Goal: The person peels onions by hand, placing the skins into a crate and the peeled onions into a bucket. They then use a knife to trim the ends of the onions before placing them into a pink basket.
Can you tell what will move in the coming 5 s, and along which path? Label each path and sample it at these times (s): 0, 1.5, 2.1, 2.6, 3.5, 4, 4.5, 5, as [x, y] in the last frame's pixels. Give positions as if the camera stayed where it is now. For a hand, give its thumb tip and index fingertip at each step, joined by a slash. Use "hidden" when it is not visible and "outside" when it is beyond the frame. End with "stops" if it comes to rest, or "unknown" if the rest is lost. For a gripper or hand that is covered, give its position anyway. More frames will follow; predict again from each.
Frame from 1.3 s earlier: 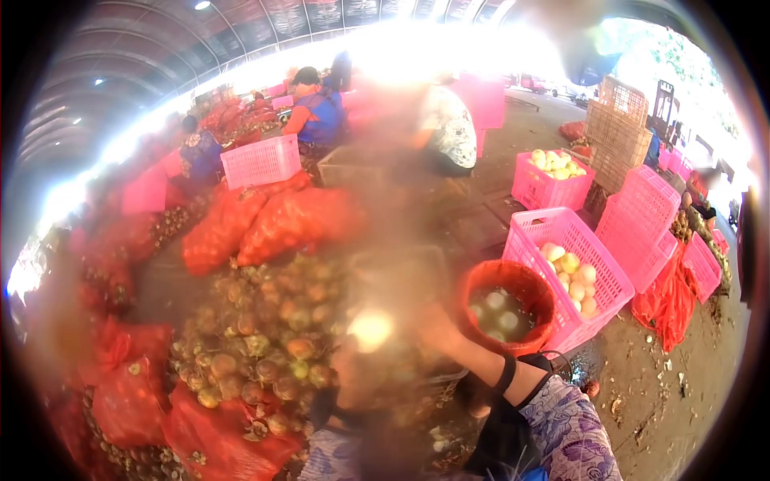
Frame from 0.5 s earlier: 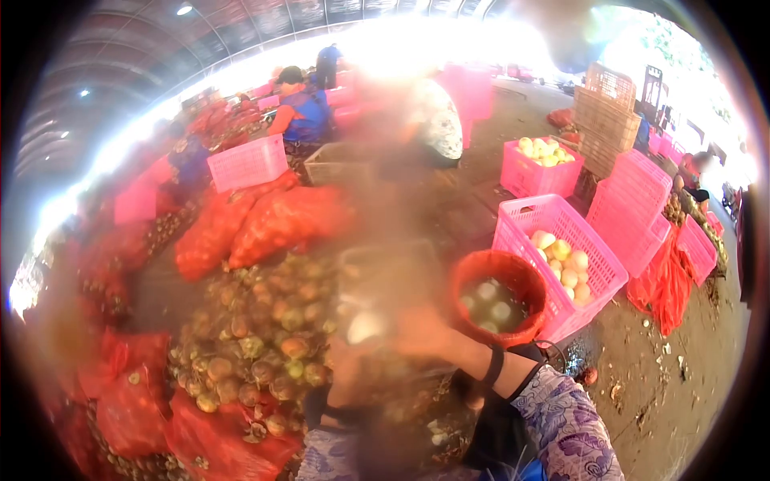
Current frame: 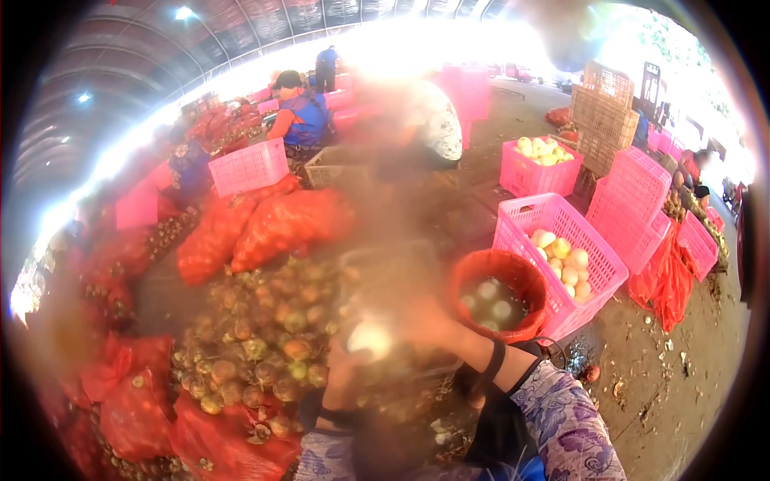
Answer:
pale peeled onion: [369, 340] [343, 328] [375, 332] [431, 315] hidden hidden hidden hidden
brown-skinned onion: hidden hidden hidden hidden hidden [295, 350] [288, 338] [371, 351]
curved knife: hidden hidden hidden hidden [411, 313] [499, 334] hidden hidden
left hand: [375, 348]/[372, 314] [373, 324]/[339, 308] [370, 333]/[372, 311] [430, 305]/[432, 294] [272, 357]/[266, 353] [302, 334]/[297, 336] [303, 351]/[280, 314] [366, 337]/[368, 304]
right hand: [387, 323]/[382, 304] [373, 317]/[370, 281] [379, 302]/[380, 278] [425, 276]/[423, 265] [431, 331]/[431, 318] [494, 367]/[494, 361] [361, 357]/[362, 345] [409, 350]/[411, 344]

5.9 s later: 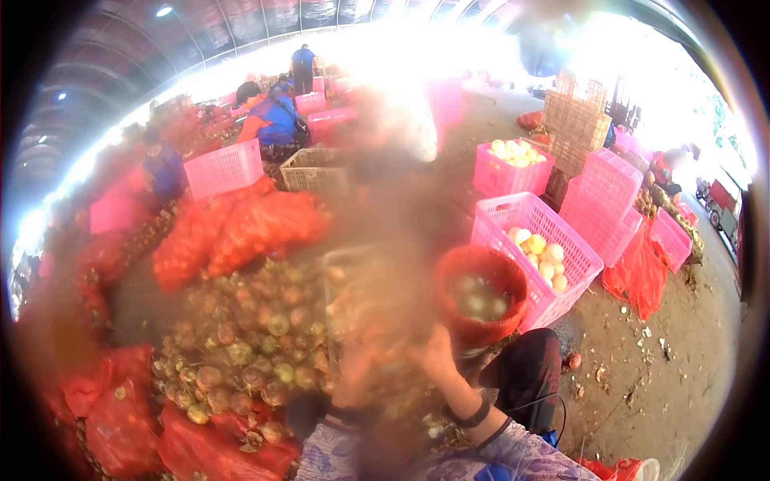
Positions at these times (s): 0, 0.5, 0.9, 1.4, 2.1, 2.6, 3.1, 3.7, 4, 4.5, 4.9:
brown-skinned onion: [383, 344] [382, 349] [351, 339] [349, 347] [364, 361] [365, 360] [364, 362] [375, 357] [371, 354] [366, 354] [355, 353]
left hand: [387, 337]/[382, 307] [375, 333]/[382, 317] [326, 322]/[341, 309] [330, 331]/[340, 316] [347, 337]/[361, 326] [353, 337]/[367, 324] [355, 336]/[369, 323] [356, 333]/[372, 319] [352, 330]/[375, 320] [355, 330]/[365, 317] [341, 337]/[348, 326]
right hand: [402, 344]/[404, 328] [417, 333]/[416, 322] [423, 311]/[420, 303] [412, 345]/[409, 344] [423, 349]/[424, 344] [439, 348]/[438, 345] [438, 374]/[429, 367] [403, 399]/[395, 383] [410, 382]/[403, 379] [388, 362]/[387, 346] [360, 366]/[371, 345]

